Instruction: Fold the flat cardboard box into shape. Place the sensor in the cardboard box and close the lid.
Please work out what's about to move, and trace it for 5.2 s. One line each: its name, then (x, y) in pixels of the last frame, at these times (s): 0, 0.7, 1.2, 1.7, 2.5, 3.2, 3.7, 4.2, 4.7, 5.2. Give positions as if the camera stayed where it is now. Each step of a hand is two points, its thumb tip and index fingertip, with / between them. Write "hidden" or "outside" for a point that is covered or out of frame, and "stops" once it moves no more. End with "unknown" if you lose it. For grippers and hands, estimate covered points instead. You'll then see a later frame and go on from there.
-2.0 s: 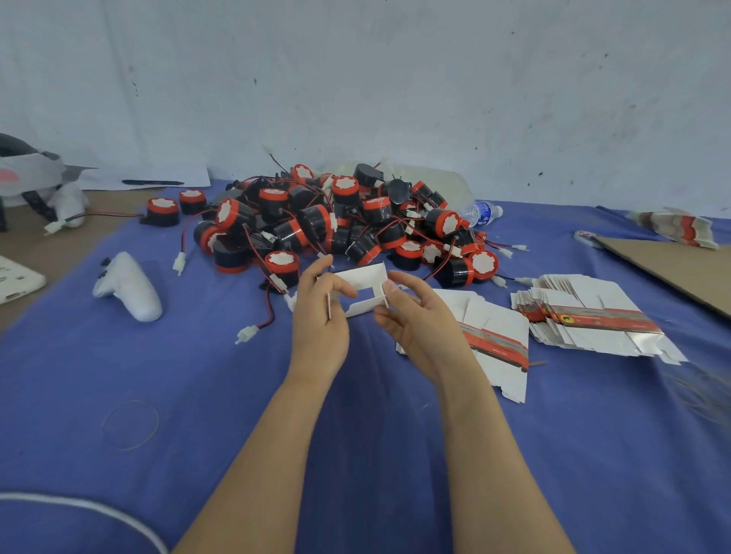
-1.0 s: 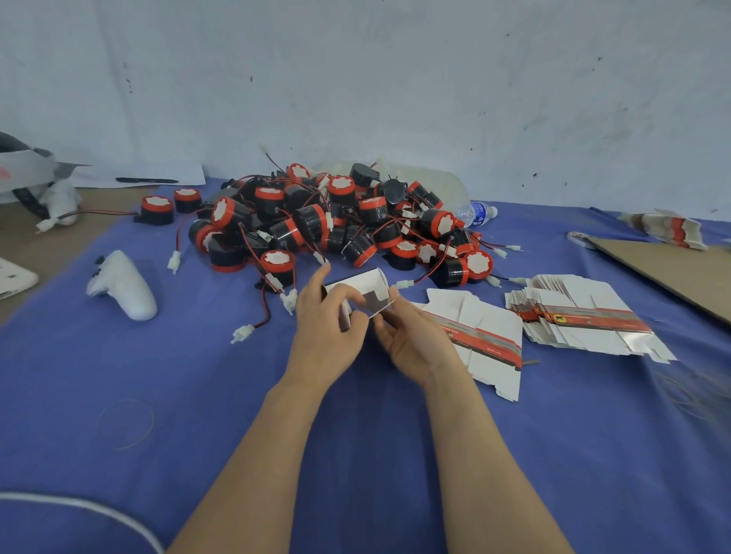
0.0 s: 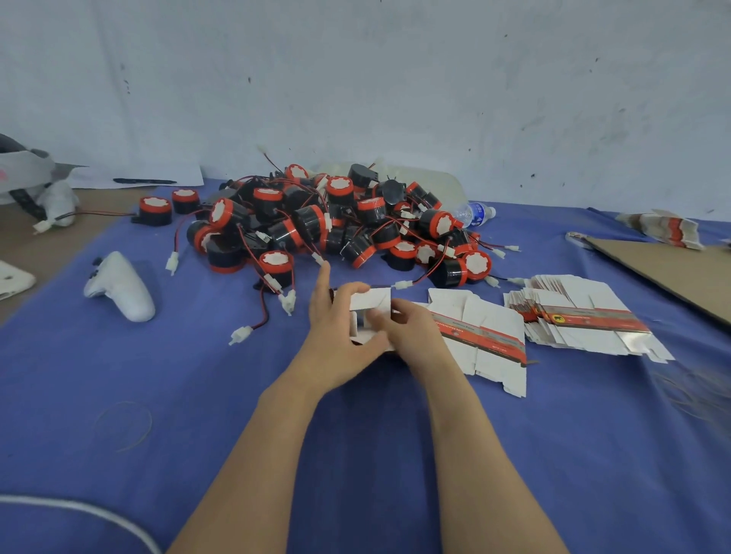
small red and white cardboard box: (370, 314) (371, 295) (362, 292) (358, 285) (375, 271) (328, 287) (238, 268) (292, 284) (308, 287) (345, 308)
round black and red wired sensor: hidden hidden hidden hidden hidden hidden hidden (341, 304) (391, 247) (381, 260)
left hand: (383, 328)/(377, 285) (361, 301)/(376, 313) (344, 297)/(333, 259) (324, 281)/(330, 262) (321, 269)/(346, 275) (322, 263)/(300, 272) (186, 282)/(204, 275) (264, 287)/(266, 285) (287, 283)/(278, 287) (321, 296)/(322, 286)
right hand: (369, 309)/(363, 308) (383, 299)/(384, 290) (364, 292)/(383, 278) (349, 286)/(387, 251) (345, 297)/(362, 235) (364, 292)/(358, 253) (320, 292)/(303, 286) (363, 276)/(387, 259) (375, 253)/(405, 224) (370, 282)/(391, 238)

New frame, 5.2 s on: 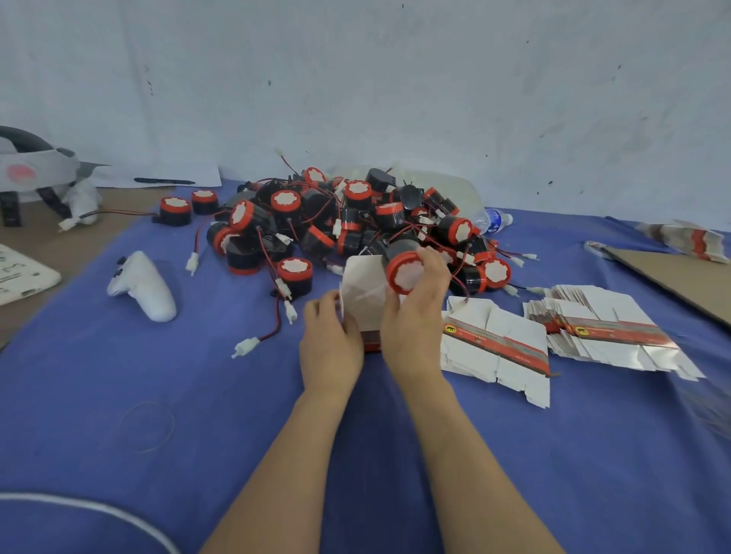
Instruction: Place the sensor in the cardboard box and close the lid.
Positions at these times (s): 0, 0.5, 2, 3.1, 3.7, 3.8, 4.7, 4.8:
small red and white cardboard box: (364, 314) (370, 323) (386, 324) (385, 326) (380, 323) stops
round black and red wired sensor: (404, 267) (391, 287) (371, 320) stops
left hand: (341, 302)/(342, 291) (349, 285)/(356, 320) (371, 313)/(357, 312) stops
right hand: (392, 288)/(415, 245) (386, 303)/(399, 262) (461, 294)/(459, 321) (422, 292)/(414, 284) (404, 295)/(400, 299) (410, 298)/(405, 295) (408, 305)/(394, 308) (398, 303)/(399, 327)

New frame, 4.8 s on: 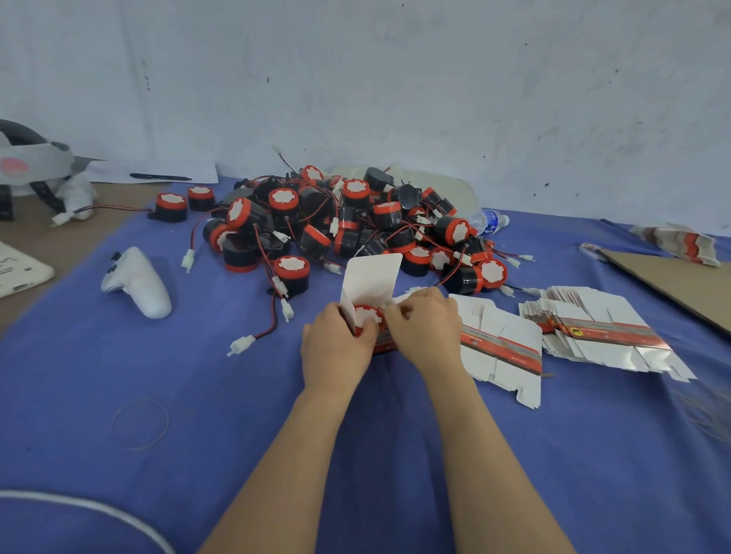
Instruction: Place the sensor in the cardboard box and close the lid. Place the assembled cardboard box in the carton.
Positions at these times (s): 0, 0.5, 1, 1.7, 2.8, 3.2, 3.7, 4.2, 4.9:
small red and white cardboard box: (373, 321) (380, 323) (377, 321) (379, 317) (374, 319) (379, 313) (395, 279) hidden hidden
left hand: (369, 312)/(351, 311) (370, 314)/(355, 313) (363, 300)/(369, 314) (370, 317)/(370, 296) (357, 305)/(360, 301) (361, 306)/(360, 295) (372, 273)/(364, 249) unknown
right hand: (395, 302)/(395, 326) (400, 306)/(418, 304) (391, 308)/(386, 312) (391, 322)/(394, 294) (397, 304)/(393, 310) (385, 303)/(391, 306) (412, 274)/(417, 264) unknown

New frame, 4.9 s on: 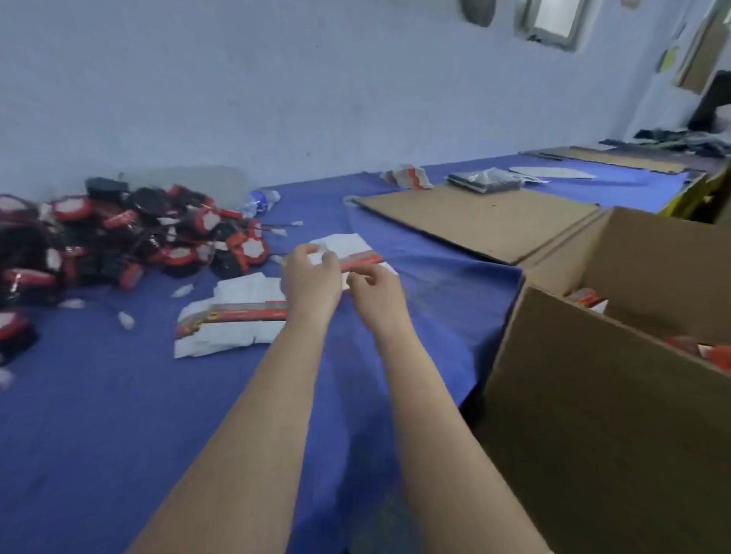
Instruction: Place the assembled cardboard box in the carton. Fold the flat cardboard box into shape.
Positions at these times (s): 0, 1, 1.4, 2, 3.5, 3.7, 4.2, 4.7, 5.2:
small red and white cardboard box: (246, 312) (234, 271) (112, 267) (100, 328) (84, 327) (97, 326) (76, 325) (87, 324) (112, 314)
left hand: (325, 254)/(319, 249) (183, 287)/(164, 288) (109, 300)/(121, 286) (55, 329)/(58, 318) (46, 347)/(33, 319) (51, 340)/(40, 309) (53, 347)/(29, 325) (77, 343)/(52, 318) (116, 329)/(81, 305)
right hand: (353, 281)/(337, 281) (269, 282)/(264, 279) (147, 296)/(143, 308) (110, 341)/(89, 302) (104, 320)/(98, 300) (120, 319)/(123, 301) (116, 317)/(97, 299) (100, 317)/(101, 287) (115, 302)/(132, 280)

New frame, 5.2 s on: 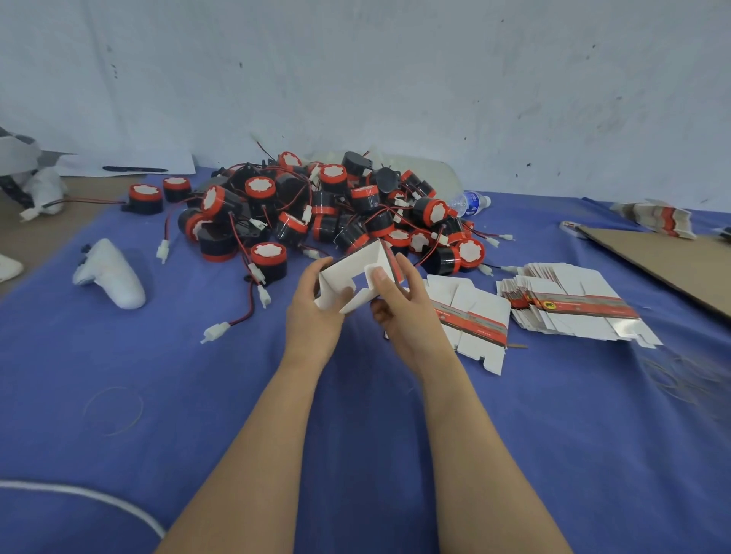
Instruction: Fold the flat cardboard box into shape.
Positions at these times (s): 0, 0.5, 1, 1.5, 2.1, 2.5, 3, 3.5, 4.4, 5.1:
small red and white cardboard box: (358, 276) (367, 288) (370, 292) (380, 287) (356, 289) (361, 293) (346, 278) (366, 274) (331, 269) (369, 291)
left hand: (354, 291)/(336, 260) (353, 288)/(341, 249) (353, 292)/(342, 251) (369, 300)/(377, 290) (339, 287)/(334, 255) (337, 284)/(346, 265) (323, 285)/(316, 263) (345, 276)/(348, 267) (323, 273)/(309, 255) (331, 274)/(342, 251)
right hand: (371, 268)/(382, 251) (392, 294)/(380, 282) (385, 291)/(383, 282) (393, 287)/(403, 273) (361, 283)/(380, 265) (367, 293)/(385, 269) (348, 286)/(383, 268) (372, 273)/(394, 259) (335, 301)/(342, 240) (363, 300)/(359, 292)

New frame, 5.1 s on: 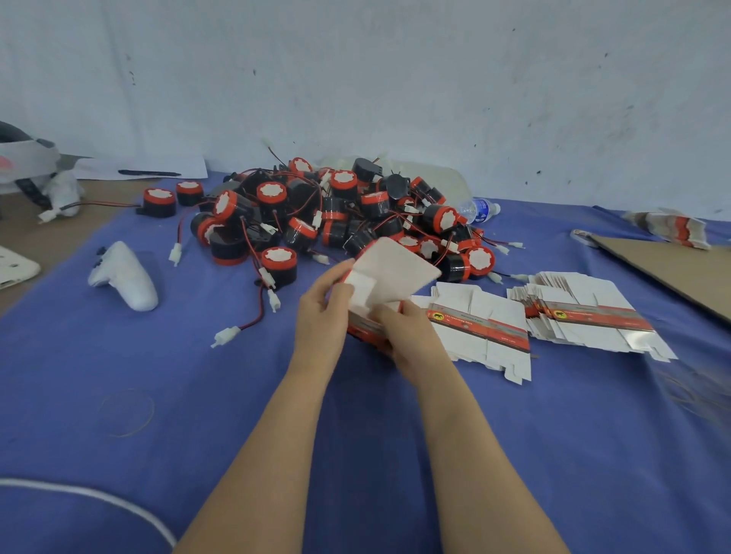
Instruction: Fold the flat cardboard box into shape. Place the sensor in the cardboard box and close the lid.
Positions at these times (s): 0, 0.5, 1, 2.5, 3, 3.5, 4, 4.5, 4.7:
small red and white cardboard box: (379, 297) (358, 285) (351, 289) (36, 151) (140, 240) (189, 233) (199, 255) (238, 264) (277, 282)
round black and red wired sensor: hidden hidden hidden hidden hidden (278, 282) (291, 260) (364, 241) (346, 225)
left hand: (342, 280)/(353, 257) (339, 258)/(347, 261) (337, 261)/(345, 260) outside/(25, 123) (81, 251)/(128, 244) (161, 236)/(200, 238) (180, 258)/(206, 258) (250, 268)/(228, 275) (283, 305)/(250, 276)
right hand: (373, 306)/(369, 298) (416, 264)/(392, 261) (385, 278)/(373, 274) (141, 305)/(131, 308) (304, 282)/(307, 293) (293, 279)/(306, 268) (285, 268)/(298, 259) (370, 262)/(362, 280) (362, 218)/(355, 230)

